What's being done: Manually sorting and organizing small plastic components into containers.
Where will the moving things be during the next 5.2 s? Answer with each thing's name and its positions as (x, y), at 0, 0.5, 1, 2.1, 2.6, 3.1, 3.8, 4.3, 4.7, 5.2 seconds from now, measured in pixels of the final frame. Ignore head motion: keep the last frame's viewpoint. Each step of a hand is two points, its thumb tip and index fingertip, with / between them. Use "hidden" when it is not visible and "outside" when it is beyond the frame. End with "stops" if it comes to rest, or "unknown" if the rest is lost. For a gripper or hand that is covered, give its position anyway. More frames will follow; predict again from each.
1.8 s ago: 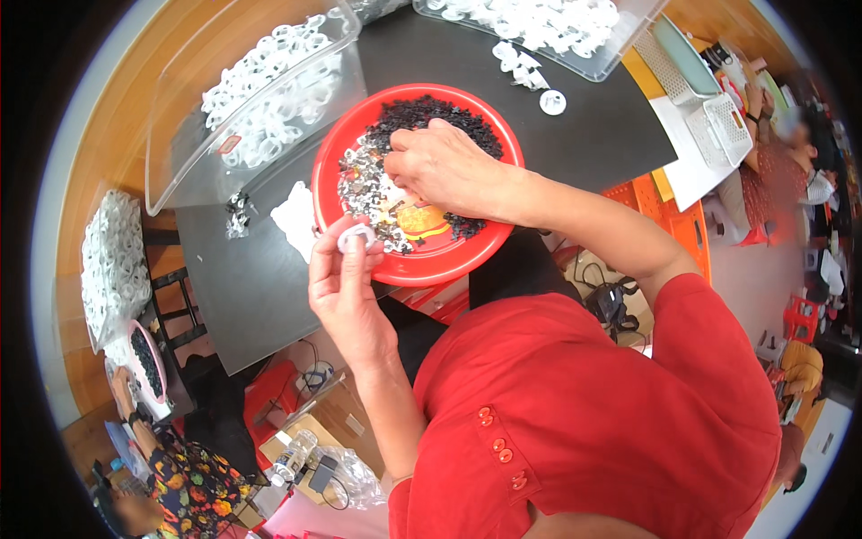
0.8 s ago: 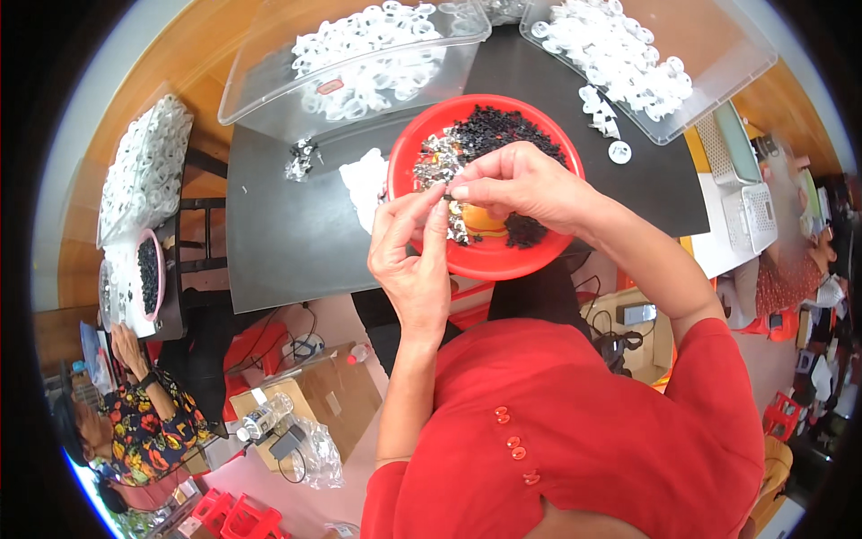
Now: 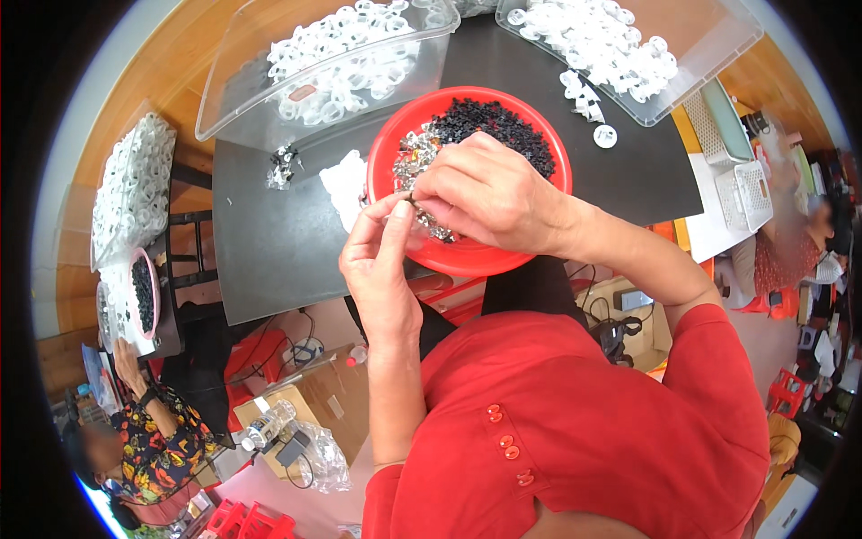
white round plastic cap: (605, 136) (605, 136) (605, 136) (605, 136) (603, 135) (452, 204) (382, 219) (399, 223) (397, 230) (418, 231)
small black plastic piece: (409, 198) (424, 208) hidden hidden hidden hidden hidden hidden hidden hidden
left hand: (397, 207)/(403, 192) (397, 216)/(400, 184) (394, 227)/(397, 198) (404, 216)/(402, 193) (430, 214)/(425, 191) (438, 214)/(419, 174) (374, 225)/(361, 197) (412, 217)/(405, 198) (414, 217)/(409, 210) (405, 216)/(401, 210)
right hand: (432, 203)/(429, 194) (443, 212)/(450, 200) (434, 235)/(432, 223) (484, 17)/(487, 15) (608, 133)/(610, 130) (463, 195)/(453, 189) (449, 202)/(446, 192) (432, 203)/(435, 217) (430, 192)/(427, 204) (422, 208)/(419, 208)

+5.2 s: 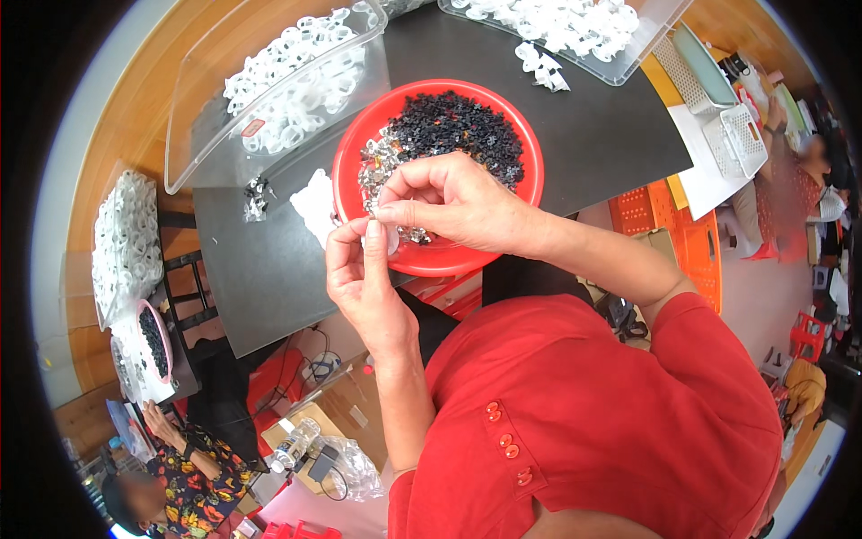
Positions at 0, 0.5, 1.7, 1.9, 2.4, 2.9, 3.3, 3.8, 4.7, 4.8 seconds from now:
white round plastic cap: (388, 240) (392, 227) (383, 218) (379, 223) (382, 220) (344, 234) (359, 232) (362, 234) (384, 241) (384, 242)
small silver metal clip: (373, 213) (386, 217) (383, 216) (376, 220) (359, 228) (345, 234) (360, 234) hidden hidden hidden
left hand: (373, 227)/(368, 222) (385, 229)/(373, 210) (391, 228)/(368, 196) (376, 228)/(365, 196) (377, 223)/(370, 193) (336, 239)/(326, 211) (348, 234)/(346, 207) (351, 231)/(351, 209) (401, 234)/(399, 230) (399, 236)/(397, 231)
right hand: (386, 217)/(385, 217) (389, 198)/(395, 196) (402, 214)/(399, 209) (397, 212)/(394, 210) (401, 207)/(398, 205) (457, 159)/(457, 153) (441, 173)/(439, 170) (438, 227)/(445, 218) (421, 221)/(419, 213) (422, 222)/(421, 216)

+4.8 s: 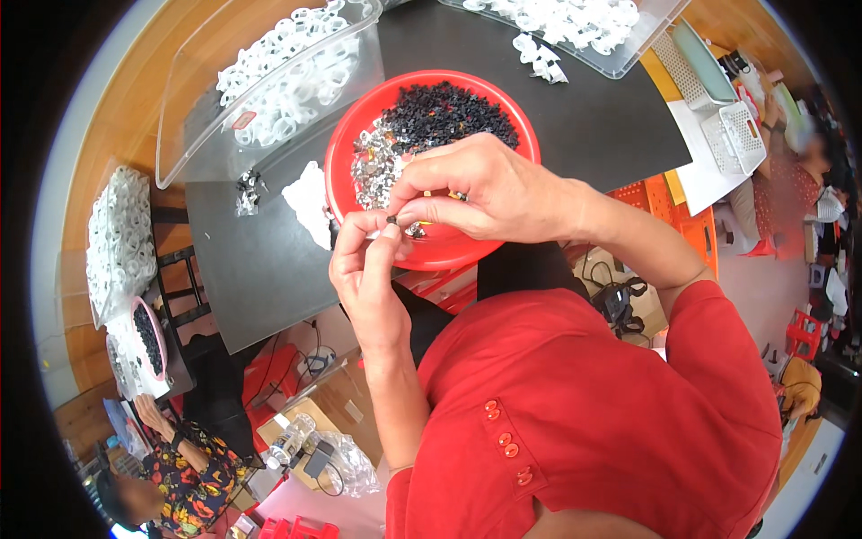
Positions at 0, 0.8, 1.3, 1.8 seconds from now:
white round plastic cap: (376, 236) (392, 204) (390, 200) (381, 205)
small black plastic piece: (392, 220) (395, 204) (390, 201) (380, 207)
left hand: (392, 229)/(390, 225) (380, 212)/(379, 176) (390, 219)/(372, 184) (389, 224)/(367, 196)
right hand: (415, 215)/(414, 208) (414, 203)/(424, 191) (408, 199)/(416, 193) (396, 202)/(400, 196)

